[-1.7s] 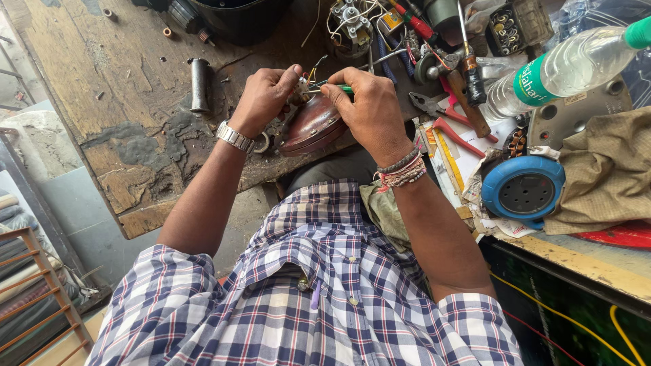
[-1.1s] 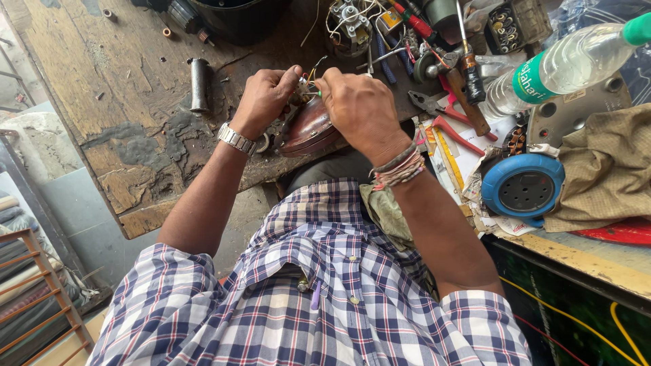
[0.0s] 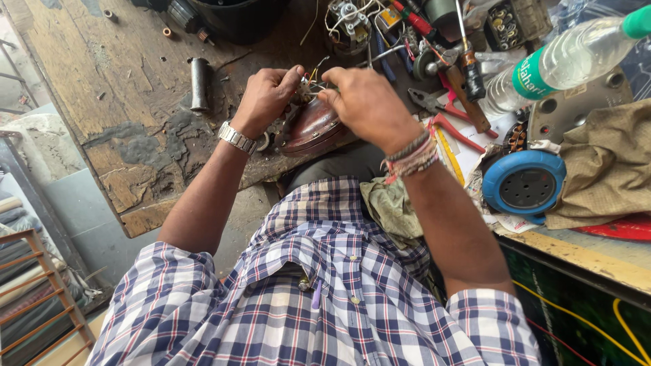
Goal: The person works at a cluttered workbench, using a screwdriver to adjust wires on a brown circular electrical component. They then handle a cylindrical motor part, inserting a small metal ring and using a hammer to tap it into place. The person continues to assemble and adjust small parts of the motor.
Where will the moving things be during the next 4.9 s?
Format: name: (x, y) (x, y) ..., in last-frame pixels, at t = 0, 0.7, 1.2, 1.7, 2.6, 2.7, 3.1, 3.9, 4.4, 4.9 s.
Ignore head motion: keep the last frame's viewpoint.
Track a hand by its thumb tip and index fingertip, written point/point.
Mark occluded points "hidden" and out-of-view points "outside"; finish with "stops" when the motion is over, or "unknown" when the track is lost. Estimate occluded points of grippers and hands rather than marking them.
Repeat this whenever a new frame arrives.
small green screwdriver: (325, 89) (337, 98) (344, 104) (341, 108) (324, 92) hidden hidden hidden (347, 92) (338, 95)
left hand: (300, 67)/(298, 86) (302, 70)/(298, 92) (304, 75)/(304, 84) (305, 74)/(306, 83) (309, 76)/(305, 87) (310, 77)/(302, 97) (310, 81)/(309, 87) (308, 73)/(304, 90) (305, 67)/(304, 90) (304, 66)/(304, 87)
right hand: (319, 94)/(326, 80) (332, 93)/(317, 86) (332, 107)/(331, 96) (328, 111)/(329, 103) (337, 107)/(336, 105) (334, 108)/(332, 102) (321, 98)/(327, 77) (325, 94)/(336, 78) (332, 86)/(339, 83) (330, 84)/(335, 89)

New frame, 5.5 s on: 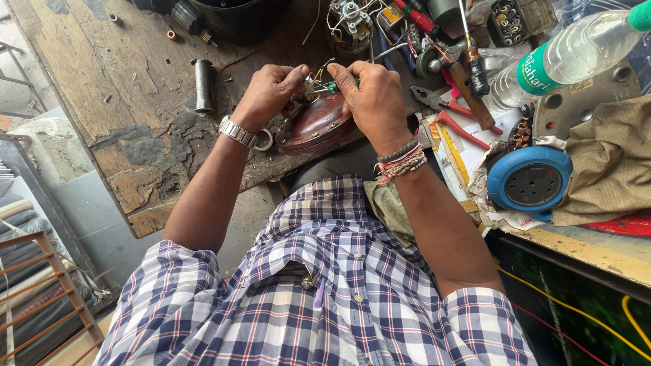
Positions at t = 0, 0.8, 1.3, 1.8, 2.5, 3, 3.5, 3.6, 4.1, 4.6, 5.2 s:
small green screwdriver: (332, 88) (327, 87) (333, 84) (330, 90) (339, 89) (346, 87) (335, 87) (325, 88) (336, 85) (333, 85) (329, 86)
right hand: (330, 66)/(342, 91) (320, 77)/(320, 47) (316, 89)/(320, 53) (333, 90)/(343, 67) (330, 91)/(334, 78) (335, 84)/(342, 78) (323, 92)/(337, 85) (330, 87)/(340, 68) (334, 82)/(331, 67) (324, 93)/(342, 83) (332, 86)/(329, 69)

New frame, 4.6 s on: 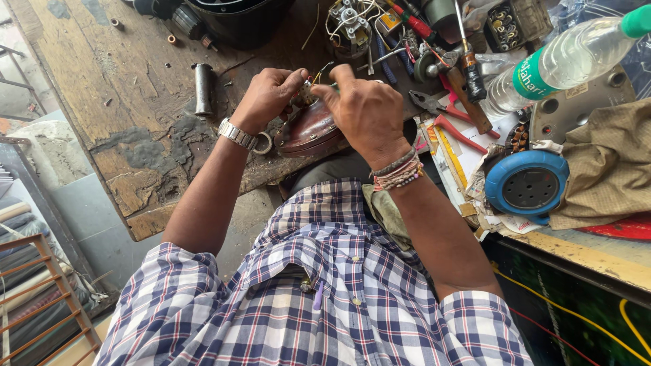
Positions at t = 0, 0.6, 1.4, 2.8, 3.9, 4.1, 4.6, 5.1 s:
right hand: (324, 97)/(341, 87) (332, 90)/(329, 74) (325, 88)/(341, 82) (327, 90)/(342, 87) (317, 95)/(339, 109) (310, 96)/(326, 91) (322, 92)/(317, 76) (316, 98)/(333, 68)

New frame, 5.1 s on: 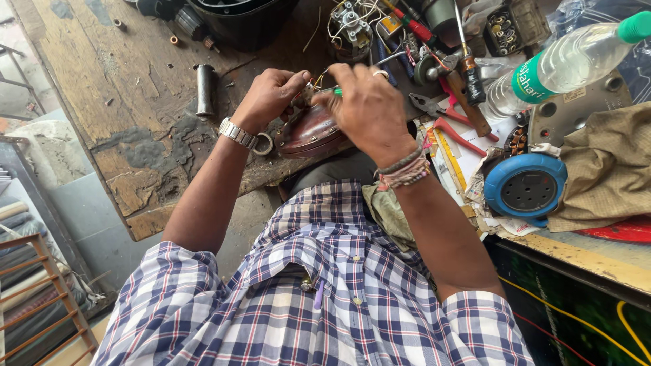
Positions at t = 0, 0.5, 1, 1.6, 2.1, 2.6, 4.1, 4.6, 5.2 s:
brown round fan motor: (311, 126) (324, 128) (309, 115) (302, 102) (302, 102) (302, 102) (302, 102) (300, 96) (301, 101)
small green screwdriver: (335, 91) (415, 125) (358, 140) (383, 102) (370, 86) stops
metal ring: (261, 143) (261, 143) (261, 143) (261, 143) (261, 143) (225, 112) (238, 121) stops
left hand: (307, 72)/(304, 96) (312, 84)/(309, 92) (306, 102)/(293, 78) (251, 115)/(240, 101) (265, 157)/(262, 150) (234, 121)/(222, 110) (305, 156)/(308, 160) (307, 149)/(309, 151) (295, 144)/(301, 145)
right hand: (319, 98)/(336, 69) (423, 127)/(406, 125) (368, 139)/(357, 138) (380, 114)/(386, 101) (372, 136)/(370, 119) (372, 133)/(371, 119) (434, 67)/(441, 55) outside outside

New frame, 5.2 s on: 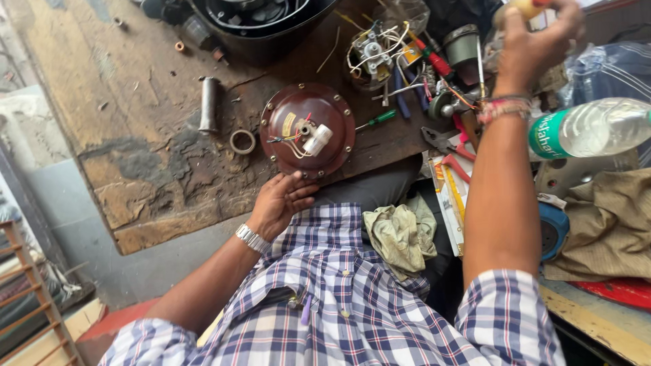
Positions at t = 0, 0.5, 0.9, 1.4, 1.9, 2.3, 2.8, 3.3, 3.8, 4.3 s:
brown round fan motor: (307, 131) (309, 127) (309, 127) (307, 126) (309, 126) (308, 124) (311, 123) (311, 128) (308, 141) (309, 144)
oil bottle with red cap: (519, 10) (392, 160) (356, 153) (350, 147) (352, 148) (370, 147) (513, 80) (469, 82) stops
left hand: (295, 173)/(301, 173) (305, 156)/(308, 164) (314, 157)/(316, 167) (314, 158)/(316, 168) (314, 158)/(316, 168) (310, 159)/(314, 166) (308, 173)/(311, 178) (313, 194)/(309, 192) (294, 150)/(328, 145) (321, 147)/(277, 129)
right hand: (518, 16)/(552, 1) (381, 171)/(404, 144) (347, 165)/(368, 150) (341, 159)/(362, 145) (342, 159)/(363, 145) (369, 159)/(387, 148) (494, 92)/(544, 68) (475, 84)/(525, 54) (384, 209)/(402, 194) (381, 216)/(392, 203)

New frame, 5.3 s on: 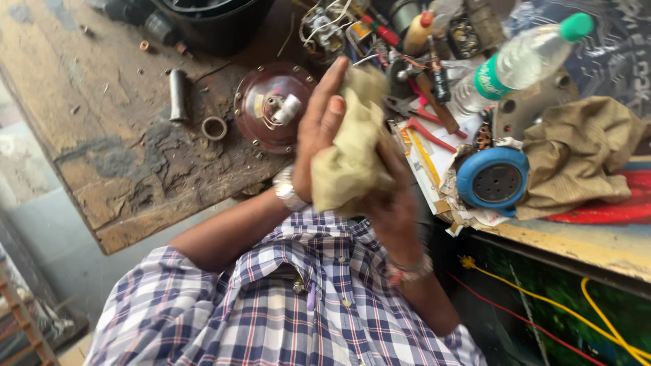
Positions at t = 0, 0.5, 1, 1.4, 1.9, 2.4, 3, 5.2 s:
pale green rag: (354, 142) (367, 152) (373, 150) (352, 120) (381, 208) (391, 215) stops
left hand: (349, 118)/(343, 78) (361, 179)/(337, 192) (317, 141)/(377, 143) (360, 158)/(369, 127) (352, 205)/(345, 158) (276, 133)/(296, 84) (285, 108)/(315, 84) unknown
right hand: (363, 196)/(383, 159) (371, 160)/(378, 137) (367, 161)/(391, 135) (339, 183)/(352, 146) (398, 220)/(395, 206) (379, 218)/(383, 210) (374, 194)/(377, 196) (373, 195)/(376, 195)

